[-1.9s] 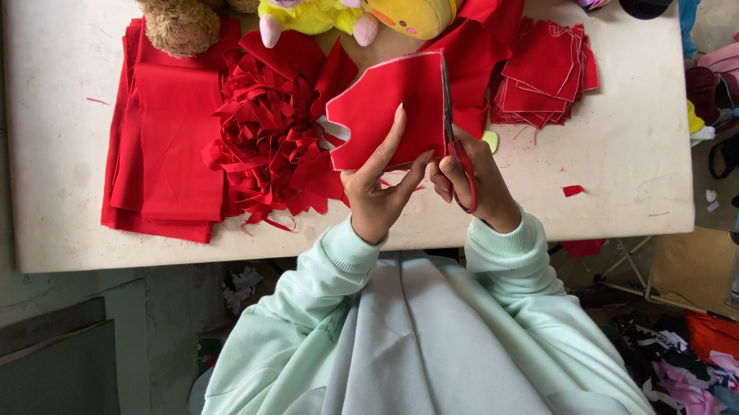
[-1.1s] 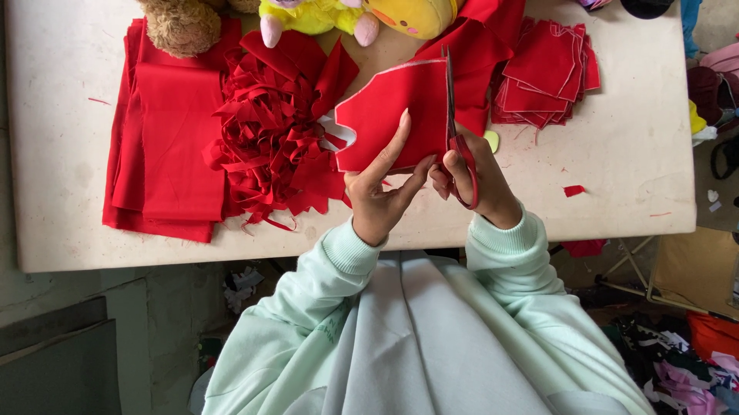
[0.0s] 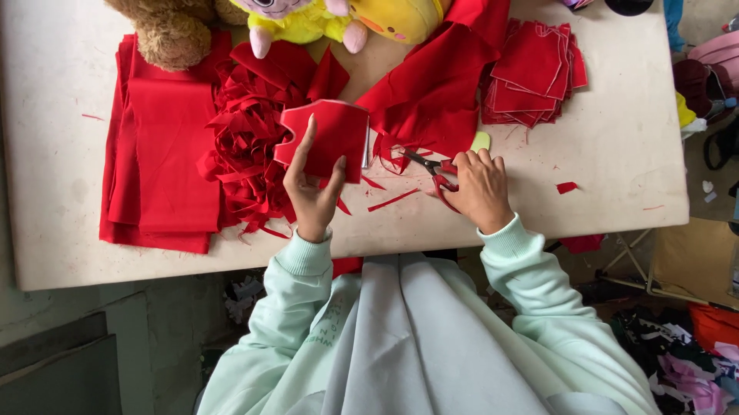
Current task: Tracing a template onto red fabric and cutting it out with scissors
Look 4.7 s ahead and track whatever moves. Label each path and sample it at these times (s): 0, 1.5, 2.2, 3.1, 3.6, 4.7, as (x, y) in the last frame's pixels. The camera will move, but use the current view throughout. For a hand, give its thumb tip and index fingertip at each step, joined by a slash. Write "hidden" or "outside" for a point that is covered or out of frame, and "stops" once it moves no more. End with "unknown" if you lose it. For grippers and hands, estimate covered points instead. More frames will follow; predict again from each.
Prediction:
red-handled scissors: (436, 171) (434, 171) (470, 166) (527, 151) stops
small red fabric cutout: (326, 138) (539, 63) stops
white paper template: (365, 148) (348, 133) (336, 141) stops
large red fabric sheet: (433, 83) (433, 83) (433, 83) (438, 86) (415, 110) (412, 116)
left hand: (342, 155)/(309, 119) (375, 156)/(371, 131) (417, 184)/(421, 146) (380, 89)/(393, 68) (351, 128)/(342, 140) (353, 90)/(348, 103)
right hand: (445, 192)/(456, 170) (407, 187)/(423, 149) (465, 171)/(467, 153) (445, 132)/(432, 123) (442, 165)/(440, 157) (464, 98)/(453, 95)

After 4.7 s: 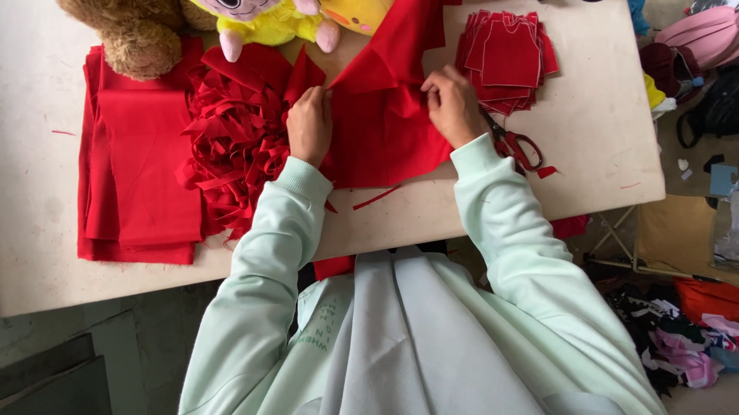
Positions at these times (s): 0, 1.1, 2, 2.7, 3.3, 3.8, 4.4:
large red fabric sheet: (387, 113) (381, 102) (387, 93) stops
left hand: (326, 91)/(323, 104) (368, 158)/(365, 128) (334, 157)/(292, 125) (335, 166)/(291, 127) (339, 162)/(283, 122) (292, 143)/(295, 147) (279, 150)/(277, 145)
right hand: (438, 92)/(426, 90) (376, 138)/(378, 87) (336, 149)/(334, 135) (311, 157)/(320, 123) (314, 122)/(318, 123) (313, 141)/(309, 133) (311, 135)/(309, 133)

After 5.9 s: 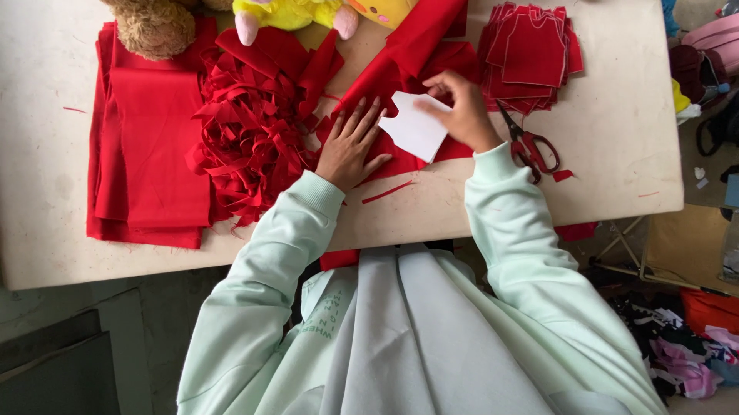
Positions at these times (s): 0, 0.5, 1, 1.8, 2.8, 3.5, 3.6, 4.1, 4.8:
red-handled scissors: (522, 138) (522, 138) (522, 138) (522, 138) (522, 138) (522, 138) (522, 138) (522, 138) (519, 121)
white paper template: (416, 126) (423, 110) (399, 120) (377, 133) (375, 145) stops
left hand: (394, 156)/(386, 109) (342, 137)/(322, 97) (347, 139)/(359, 123) (323, 138)/(327, 116) (360, 142)/(325, 91) (344, 132)/(322, 96) (339, 130)/(320, 99) (375, 154)/(379, 154) (378, 156)/(386, 149)
right hand: (415, 103)/(426, 88) (414, 128)/(428, 95) (421, 120)/(405, 104) (369, 169)/(363, 144) (402, 153)/(395, 141) (404, 154)/(396, 141) (404, 153)/(396, 140) (418, 152)/(417, 129) (520, 151)/(537, 123)

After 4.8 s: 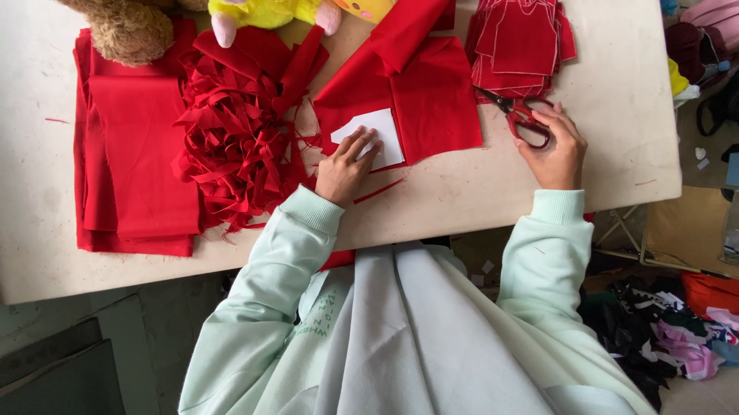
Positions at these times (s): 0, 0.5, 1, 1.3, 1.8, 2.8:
yellow tailor's chalk: hidden hidden hidden (454, 155) (420, 148) (406, 136)
left hand: (370, 152)/(378, 144) (359, 150)/(369, 148) (357, 169)/(377, 141) (367, 160)/(373, 143) (365, 162)/(384, 143) (374, 159)/(390, 139)
right hand: (517, 142)/(533, 113) (467, 149)/(480, 134) (451, 146)/(452, 140) (448, 163)/(457, 150) (424, 151)/(420, 132) (407, 138)/(407, 125)

